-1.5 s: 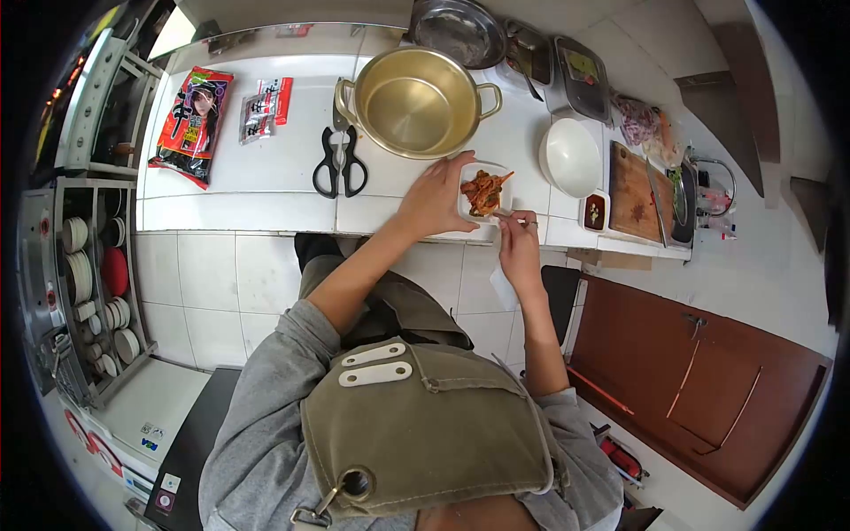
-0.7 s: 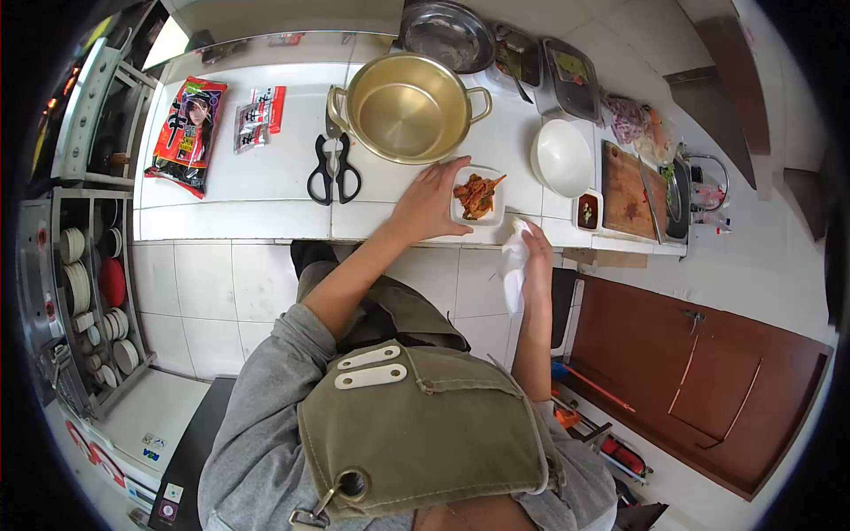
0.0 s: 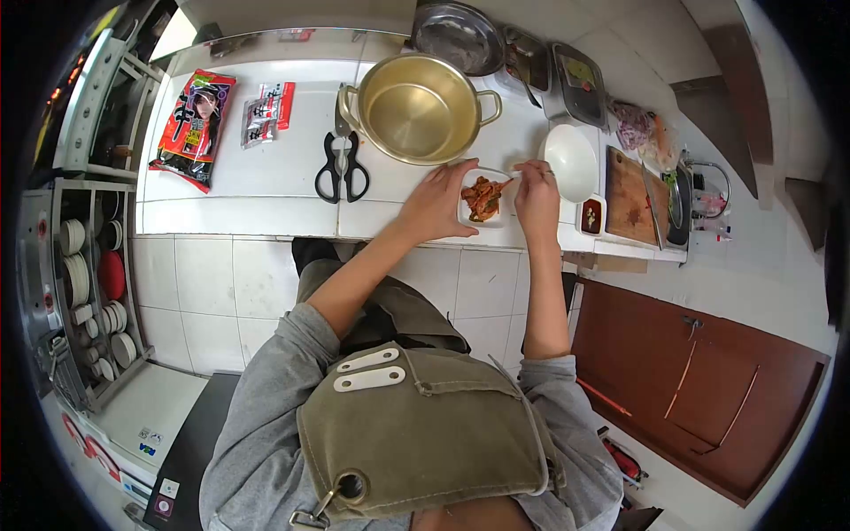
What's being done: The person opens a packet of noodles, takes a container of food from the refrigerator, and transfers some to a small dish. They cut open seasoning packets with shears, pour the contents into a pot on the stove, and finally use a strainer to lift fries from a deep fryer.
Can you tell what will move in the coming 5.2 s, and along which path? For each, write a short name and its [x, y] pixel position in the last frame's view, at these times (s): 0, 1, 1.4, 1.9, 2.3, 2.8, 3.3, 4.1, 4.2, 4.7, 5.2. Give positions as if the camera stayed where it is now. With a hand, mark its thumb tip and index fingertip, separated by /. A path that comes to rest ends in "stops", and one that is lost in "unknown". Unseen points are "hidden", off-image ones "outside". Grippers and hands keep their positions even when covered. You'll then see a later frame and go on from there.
small white square dish of kimchi: [485, 198] [509, 171] [504, 171] [504, 171] [504, 171] [504, 171] [504, 171] [504, 171] [504, 171] [504, 171] hidden
white paper napkin: hidden [518, 290] [452, 266] [372, 209] [326, 128] [344, 152] [315, 117] hidden hidden hidden hidden
black-handled kitchen shears: [343, 153] [343, 153] [343, 153] [309, 166] [162, 172] [175, 185] [171, 203] [146, 250] [145, 249] [72, 257] [51, 224]
red and white flake packet: [279, 105] [279, 105] [279, 105] [279, 105] [279, 105] [279, 105] [279, 105] [279, 105] [279, 105] [299, 84] hidden
silver soup powder packet: [258, 123] [258, 123] [258, 123] [258, 123] [258, 123] [258, 123] [258, 123] [258, 123] [258, 123] [283, 106] [109, 117]
left hand: [472, 229]/[473, 162] [502, 206]/[504, 146] [391, 246]/[382, 212] [325, 203]/[291, 168] [133, 224]/[145, 177] [136, 234]/[160, 188] [142, 257]/[159, 208] [144, 320]/[138, 274] [141, 318]/[136, 272] [70, 309]/[64, 277] [38, 250]/[47, 225]
right hand: [524, 178]/[516, 170] [533, 274]/[544, 258] [468, 253]/[469, 231] [371, 216]/[385, 180] [314, 141]/[341, 109] [338, 187]/[339, 156] [322, 130]/[320, 102] [301, 78]/[299, 73] [305, 80]/[304, 72] [288, 89]/[301, 79] [56, 167]/[57, 170]

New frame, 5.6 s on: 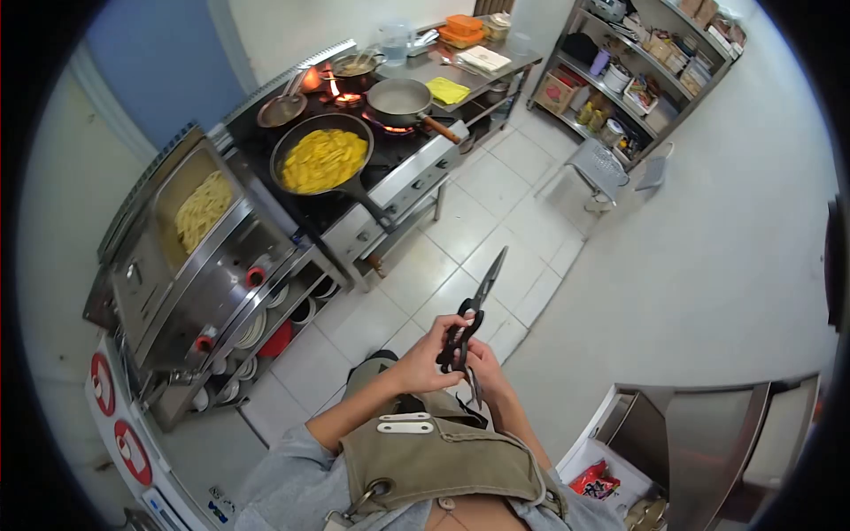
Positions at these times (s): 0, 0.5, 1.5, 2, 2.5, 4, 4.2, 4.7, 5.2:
black-handled kitchen shears: [470, 315] [549, 170] [437, 74] [442, 80] stops
red and white flake packet: hidden hidden [451, 76] [445, 57] [468, 63] [403, 79] [404, 76] [404, 67] [454, 56]
silver soup powder packet: [474, 388] [540, 212] [451, 88] stops
left hand: [462, 373]/[464, 323] [420, 203]/[429, 205] [455, 190]/[464, 192] [469, 95]/[470, 99] [464, 66]/[459, 67] [398, 75]/[391, 75] [395, 76]/[393, 80] [399, 79]/[393, 78] [439, 54]/[438, 53]
right hand: [457, 350]/[448, 340] [531, 181]/[533, 182] [447, 75]/[451, 75] [447, 53]/[448, 56] [468, 62]/[465, 63] [404, 75]/[406, 76] [409, 72]/[408, 72] [415, 65]/[408, 67] [464, 63]/[459, 65]

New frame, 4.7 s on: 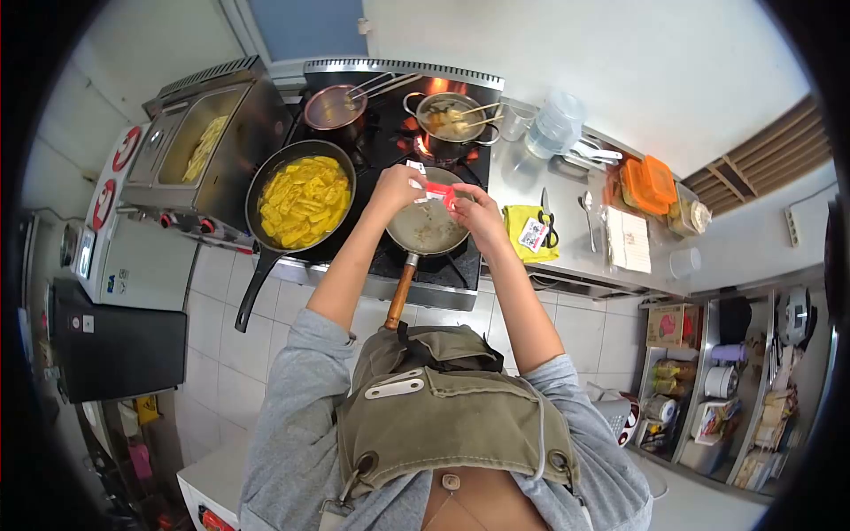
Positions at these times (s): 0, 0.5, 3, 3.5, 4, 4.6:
red and white flake packet: [434, 190] [528, 232] [575, 212] stops
silver soup powder packet: [533, 235] [533, 235] [622, 294] [533, 325] [543, 321] [508, 286]
left hand: [423, 197]/[422, 188] [525, 206]/[529, 202] [361, 238]/[367, 232] [418, 252]/[425, 248] [496, 273]/[502, 265] [508, 277]/[505, 266]
right hand: [457, 198]/[452, 190] [553, 245]/[544, 240] [583, 289]/[585, 285] [549, 327]/[549, 328] [543, 315]/[543, 314] [530, 240]/[528, 242]

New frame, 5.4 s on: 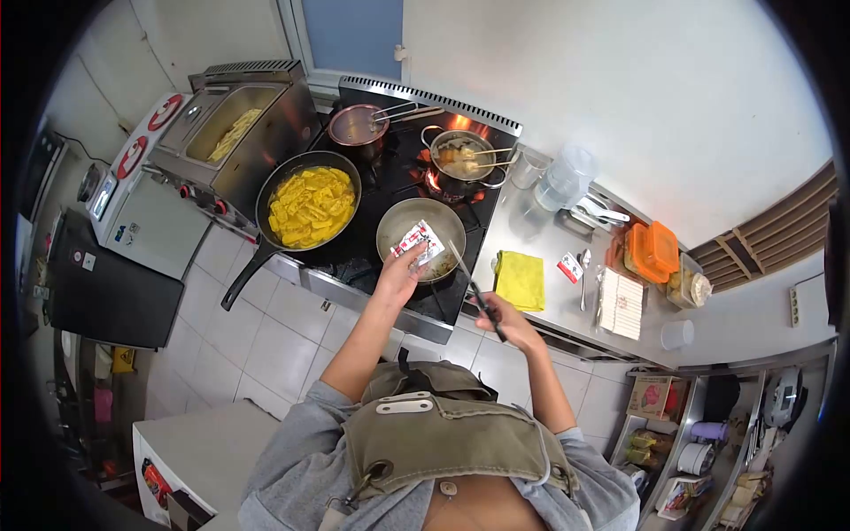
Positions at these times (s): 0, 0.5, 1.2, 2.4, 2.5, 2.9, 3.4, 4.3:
black-handled kitchen shears: [477, 292] [446, 296] [440, 225] [537, 284] [538, 282] [546, 275] [530, 265] [527, 275]
silver soup powder packet: [418, 244] [407, 243] [399, 254] [420, 231] stops
left hand: [421, 246]/[420, 236] [412, 245]/[415, 236] [401, 244]/[411, 240] [424, 232]/[424, 223] [426, 232]/[422, 222] [412, 234]/[421, 223] [421, 238]/[427, 215] [420, 236]/[429, 214]
right hand: [472, 324]/[476, 302] [436, 319]/[446, 308] [412, 248]/[430, 232] [513, 301]/[532, 297] [516, 302]/[536, 300] [534, 286]/[545, 291] [526, 275]/[535, 271] [438, 227]/[435, 223]

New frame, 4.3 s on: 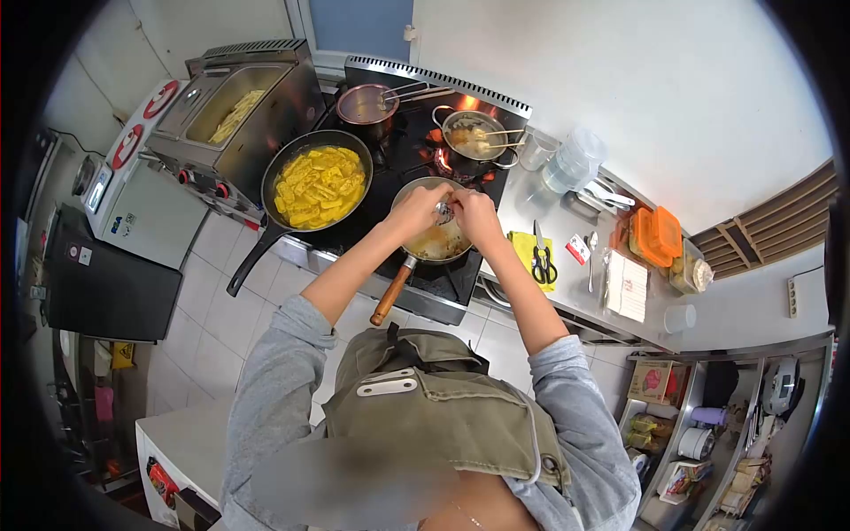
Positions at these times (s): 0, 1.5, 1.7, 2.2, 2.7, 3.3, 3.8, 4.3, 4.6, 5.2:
left hand: [438, 214]/[448, 191] [425, 215]/[432, 202] [428, 217]/[435, 205] [430, 214]/[438, 203] [430, 217]/[438, 206] [438, 216]/[441, 209] [439, 213]/[439, 210] [446, 217]/[437, 217] stops
right hand: [456, 204]/[454, 201] [448, 221]/[447, 216] [450, 218]/[449, 215] [451, 218]/[450, 214] [448, 217]/[447, 211] [451, 216]/[449, 211] [459, 212]/[460, 207] [572, 266]/[573, 263] [583, 272]/[587, 268] [562, 252]/[568, 254]

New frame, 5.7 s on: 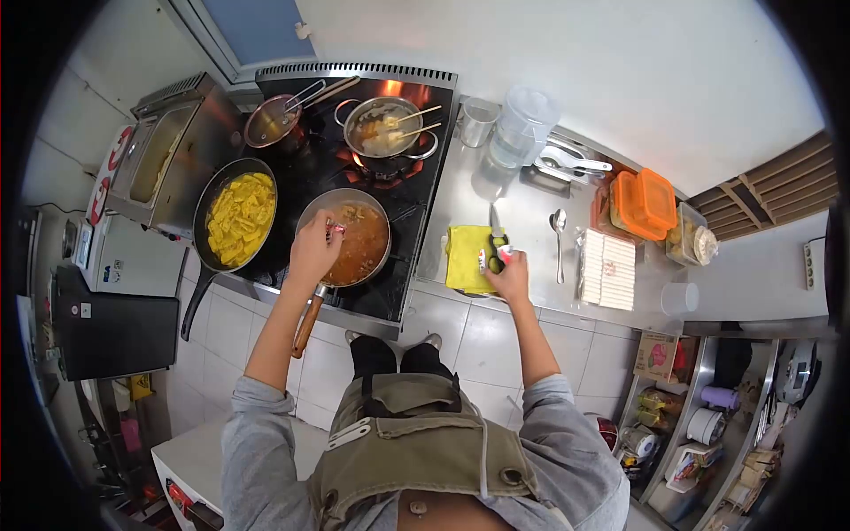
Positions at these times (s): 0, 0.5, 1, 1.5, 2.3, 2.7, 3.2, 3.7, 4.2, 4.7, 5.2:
black-handled kitchen shears: [498, 240] [519, 249] [519, 249] [519, 249] [519, 249] [519, 249] hidden hidden hidden hidden hidden
red and white flake packet: [502, 256] [486, 258] [491, 269] [492, 290] [402, 319] [141, 367] [104, 342] [99, 305] [87, 258] [97, 226] [104, 210]
silver soup powder packet: [335, 231] [333, 237] [333, 234] [306, 262] [264, 307] [137, 377] [107, 330] [94, 303] [84, 255] [95, 220] [100, 204]
metal mesh strainer: hidden hidden hidden hidden hidden hidden hidden [73, 199] [136, 134] [97, 131] [130, 185]
left hand: [336, 228]/[332, 218] [337, 232]/[330, 232] [335, 238]/[327, 239] [339, 239]/[332, 240] [265, 297]/[265, 293] [134, 378]/[132, 368] [106, 344]/[105, 334] [94, 303]/[95, 300] [84, 255]/[85, 253] [95, 222]/[96, 218] [100, 207]/[102, 203]
right hand: [489, 270]/[508, 256] [483, 268]/[489, 262] [485, 277]/[490, 272] [481, 296]/[489, 293] [374, 326]/[379, 322] [140, 381]/[137, 370] [106, 347]/[96, 332] [79, 242]/[82, 235] [137, 153]/[140, 155] [103, 151]/[106, 153] [124, 183]/[128, 177]

